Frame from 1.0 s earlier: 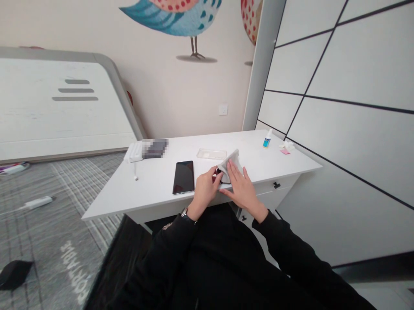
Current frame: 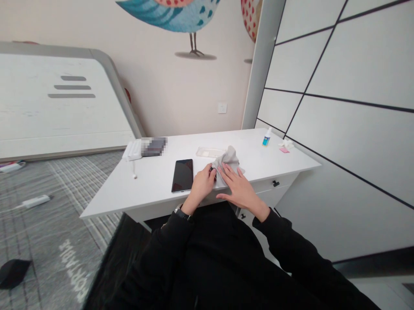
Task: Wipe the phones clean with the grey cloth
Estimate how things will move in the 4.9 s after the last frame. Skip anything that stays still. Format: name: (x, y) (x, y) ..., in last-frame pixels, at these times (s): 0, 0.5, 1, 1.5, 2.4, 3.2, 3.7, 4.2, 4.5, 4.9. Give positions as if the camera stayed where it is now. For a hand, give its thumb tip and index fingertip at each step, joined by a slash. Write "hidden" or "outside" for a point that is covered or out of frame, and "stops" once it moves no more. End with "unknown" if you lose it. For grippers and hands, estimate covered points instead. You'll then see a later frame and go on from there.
grey cloth: (226, 164) (227, 167) (228, 168) (256, 168) (257, 160) stops
phone with lilac back: (220, 172) (219, 173) (219, 174) (224, 166) (194, 149) (201, 144) (204, 144) (204, 144) (203, 147) (203, 148)
clear phone case: (210, 152) (210, 152) (210, 152) (210, 152) (211, 148) (201, 146) (204, 146) (204, 146) (203, 149) (203, 150)
left hand: (219, 171)/(216, 168) (220, 171)/(216, 169) (220, 172)/(217, 170) (216, 167)/(213, 167) (184, 141)/(185, 143) (189, 140)/(187, 138) (193, 142)/(195, 143) stops
right hand: (215, 195)/(218, 167) (215, 198)/(218, 168) (220, 194)/(224, 170) (239, 146)/(235, 141) (211, 146)/(209, 144) (213, 141)/(210, 140) (214, 139)/(212, 139) (213, 141)/(210, 139) stops

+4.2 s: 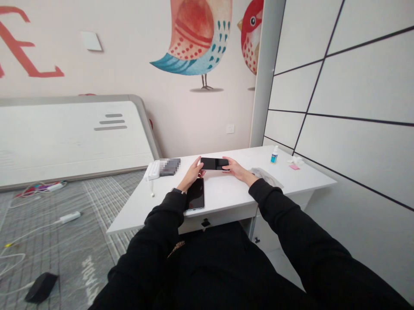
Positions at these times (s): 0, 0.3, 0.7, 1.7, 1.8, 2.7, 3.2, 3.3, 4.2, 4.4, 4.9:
grey cloth: (267, 177) (267, 177) (267, 177) (267, 177) (267, 177) (267, 177) (267, 177) (267, 177) (258, 175) (252, 168) (223, 194)
large black phone: (195, 194) (195, 194) (195, 194) (195, 194) (195, 194) (195, 194) (195, 194) (195, 194) (201, 199) (218, 196) (229, 188)
left hand: (205, 163)/(206, 163) (205, 163)/(205, 165) (204, 164)/(204, 164) (204, 164)/(202, 164) (204, 164)/(202, 165) (207, 170)/(204, 167) (207, 173)/(204, 170) (207, 173)/(204, 169) (208, 216)/(209, 205) (221, 215)/(223, 197) (223, 205)/(218, 184)

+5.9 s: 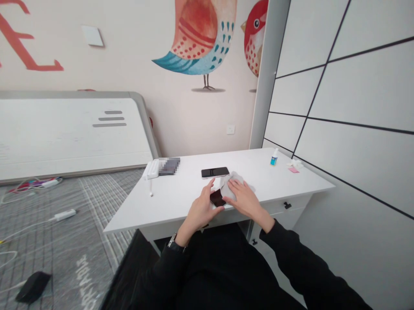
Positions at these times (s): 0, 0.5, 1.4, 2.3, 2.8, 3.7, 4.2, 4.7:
grey cloth: (232, 183) (236, 185) (224, 189) (231, 189) (226, 194) (231, 185) (234, 185) (228, 193)
large black phone: (223, 195) (225, 195) (231, 190) (226, 194) (232, 189) (224, 195) (225, 195) (229, 193)
right hand: (223, 198)/(225, 183) (229, 194)/(231, 183) (205, 206)/(211, 189) (229, 202)/(230, 188) (220, 213)/(219, 197) (221, 196)/(226, 183) (230, 195)/(232, 183) (227, 207)/(226, 193)

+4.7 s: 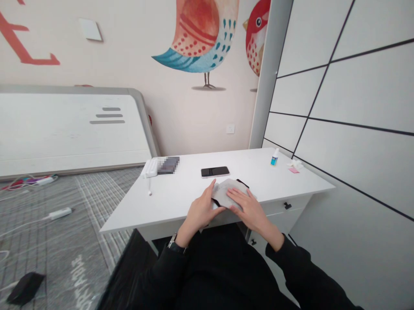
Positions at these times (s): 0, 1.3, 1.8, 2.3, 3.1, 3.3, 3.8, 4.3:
right hand: (227, 207)/(225, 193) (228, 211)/(226, 195) (209, 222)/(212, 196) (219, 202)/(224, 185) (212, 213)/(217, 189) (213, 224)/(213, 199) (212, 213)/(215, 191) (212, 215)/(214, 192)

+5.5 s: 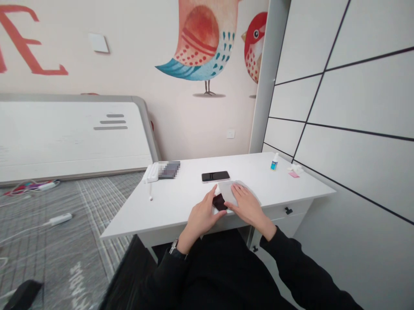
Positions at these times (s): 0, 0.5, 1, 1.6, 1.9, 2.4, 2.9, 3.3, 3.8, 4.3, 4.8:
grey cloth: (231, 191) (233, 189) (235, 196) (243, 194) (229, 195) (223, 195) (223, 195) (235, 187) (222, 197) (215, 199) (231, 189)
large black phone: (224, 200) (226, 200) (224, 201) (225, 198) (232, 194) (233, 191) (232, 191) (225, 194) (226, 194) (230, 192) (223, 196)
left hand: (224, 211)/(216, 185) (224, 211)/(216, 185) (223, 211)/(216, 185) (221, 205)/(214, 194) (220, 207)/(215, 194) (218, 206)/(215, 197) (218, 206)/(215, 201) stops
right hand: (223, 203)/(230, 186) (225, 199)/(226, 186) (229, 209)/(228, 194) (234, 203)/(236, 189) (213, 216)/(217, 194) (214, 212)/(216, 186) (216, 207)/(219, 186) (231, 191)/(232, 178) (217, 206)/(219, 186) (205, 217)/(208, 192) (221, 198)/(225, 181)

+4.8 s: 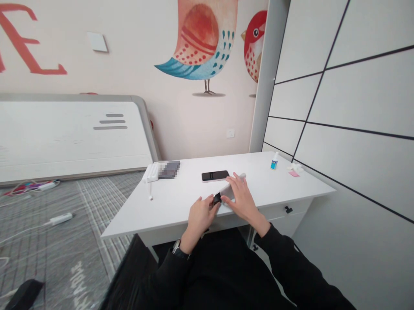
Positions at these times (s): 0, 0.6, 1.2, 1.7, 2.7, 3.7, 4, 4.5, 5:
grey cloth: (231, 189) (234, 187) (234, 182) (228, 187) (218, 194) (226, 189) (220, 195) (226, 189) (230, 185)
large black phone: (223, 195) (223, 195) (224, 193) (222, 195) (229, 190) (223, 195) (226, 192) (222, 196) (223, 195)
right hand: (221, 197)/(224, 180) (225, 192)/(229, 176) (230, 184)/(232, 174) (224, 191)/(226, 179) (209, 206)/(213, 188) (227, 178)/(227, 182) (219, 189)/(213, 191) (229, 181)/(223, 184) (224, 180)/(227, 180)

